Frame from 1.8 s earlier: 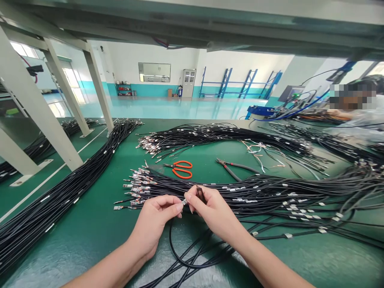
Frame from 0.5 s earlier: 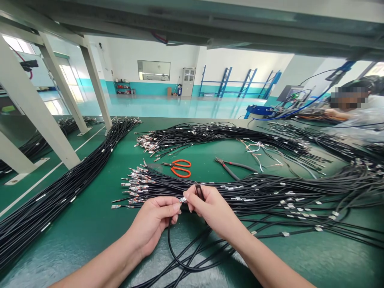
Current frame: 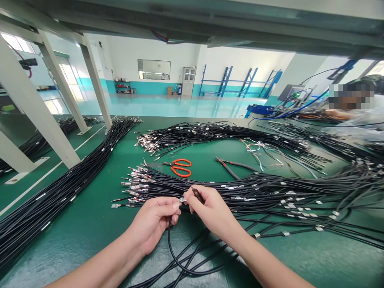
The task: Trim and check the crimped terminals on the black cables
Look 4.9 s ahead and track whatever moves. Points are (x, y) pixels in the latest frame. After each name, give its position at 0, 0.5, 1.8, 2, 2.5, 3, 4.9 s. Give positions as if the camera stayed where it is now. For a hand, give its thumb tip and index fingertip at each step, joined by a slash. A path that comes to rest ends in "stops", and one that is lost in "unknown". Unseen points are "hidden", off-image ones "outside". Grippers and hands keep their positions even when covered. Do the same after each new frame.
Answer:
black cable with crimped terminals: (178, 261) (177, 260) (178, 254) (180, 253) (179, 249) (179, 248) hidden
right hand: (184, 192)/(190, 206) (185, 192)/(187, 203) (186, 191)/(190, 205) (186, 193)/(188, 204) (185, 191)/(190, 205) (183, 195)/(192, 205) (181, 266)/(185, 261)

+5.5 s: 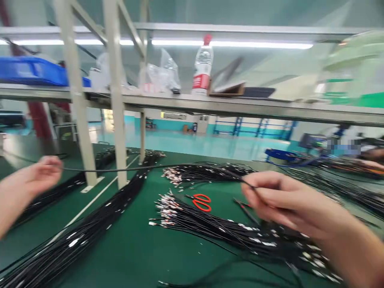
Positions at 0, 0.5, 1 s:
small black thread snips: hidden (180, 204) (149, 221)
black cable with crimped terminals: (156, 166) (115, 215) (131, 216)
right hand: (250, 194)/(247, 212) (161, 215)/(159, 215) (130, 226)/(132, 229)

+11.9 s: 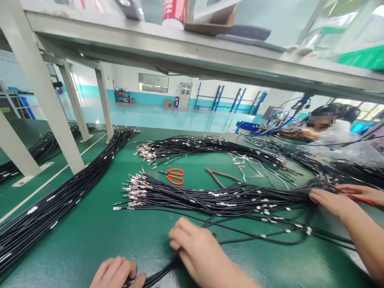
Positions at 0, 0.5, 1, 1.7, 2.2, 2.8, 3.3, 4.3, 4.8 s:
small black thread snips: (193, 218) (195, 192) (200, 195) (192, 197) (190, 196) (189, 199) (190, 198) (190, 195) (178, 197)
black cable with crimped terminals: hidden hidden (168, 223) (173, 246) (173, 243) (175, 248) (174, 247) (173, 246) (170, 246)
right hand: (180, 245)/(172, 243) (193, 189)/(189, 192) (186, 193)/(184, 198) (181, 194)/(180, 202) (179, 193)/(173, 191) (181, 196)/(186, 207) (181, 196)/(187, 207) (181, 192)/(181, 200) (178, 197)/(182, 211)

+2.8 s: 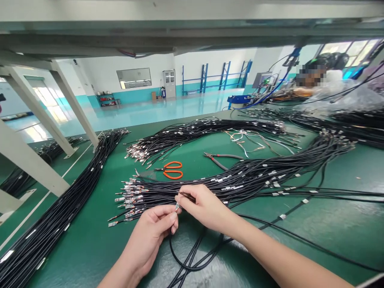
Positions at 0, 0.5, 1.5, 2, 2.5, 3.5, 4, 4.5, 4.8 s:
small black thread snips: (188, 197) (188, 195) (188, 193) (175, 198) (173, 202) (175, 197) (174, 200) stops
black cable with crimped terminals: (180, 263) (180, 261) (177, 262) (175, 260) stops
left hand: (180, 213)/(182, 211) (178, 213)/(179, 207) (176, 209)/(179, 209) (169, 207)/(169, 204) stops
right hand: (178, 195)/(186, 208) (178, 195)/(187, 207) (176, 192)/(179, 201) (175, 198)/(183, 213) (173, 202)/(161, 201) (176, 199)/(164, 190) (175, 202)/(165, 192) (174, 202)/(163, 192) (173, 203)/(163, 194)

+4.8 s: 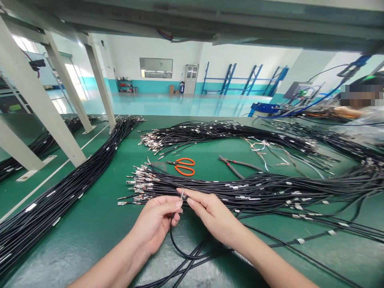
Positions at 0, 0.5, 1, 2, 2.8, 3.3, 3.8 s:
small black thread snips: (186, 197) (186, 198) (187, 197) (200, 195) (202, 197) (204, 192) (203, 193)
black cable with crimped terminals: (181, 252) (180, 252) (180, 249) (187, 259) (188, 262) (189, 257) (187, 257)
left hand: (183, 202)/(181, 200) (182, 203)/(181, 200) (180, 201)/(180, 198) (188, 206)/(190, 207) (189, 202)/(191, 213) (193, 209)/(194, 205) (191, 206)/(191, 208)
right hand: (187, 198)/(176, 186) (189, 199)/(176, 186) (191, 200)/(177, 185) (190, 196)/(192, 203) (191, 197)/(202, 209) (194, 193)/(202, 204) (193, 193)/(202, 206)

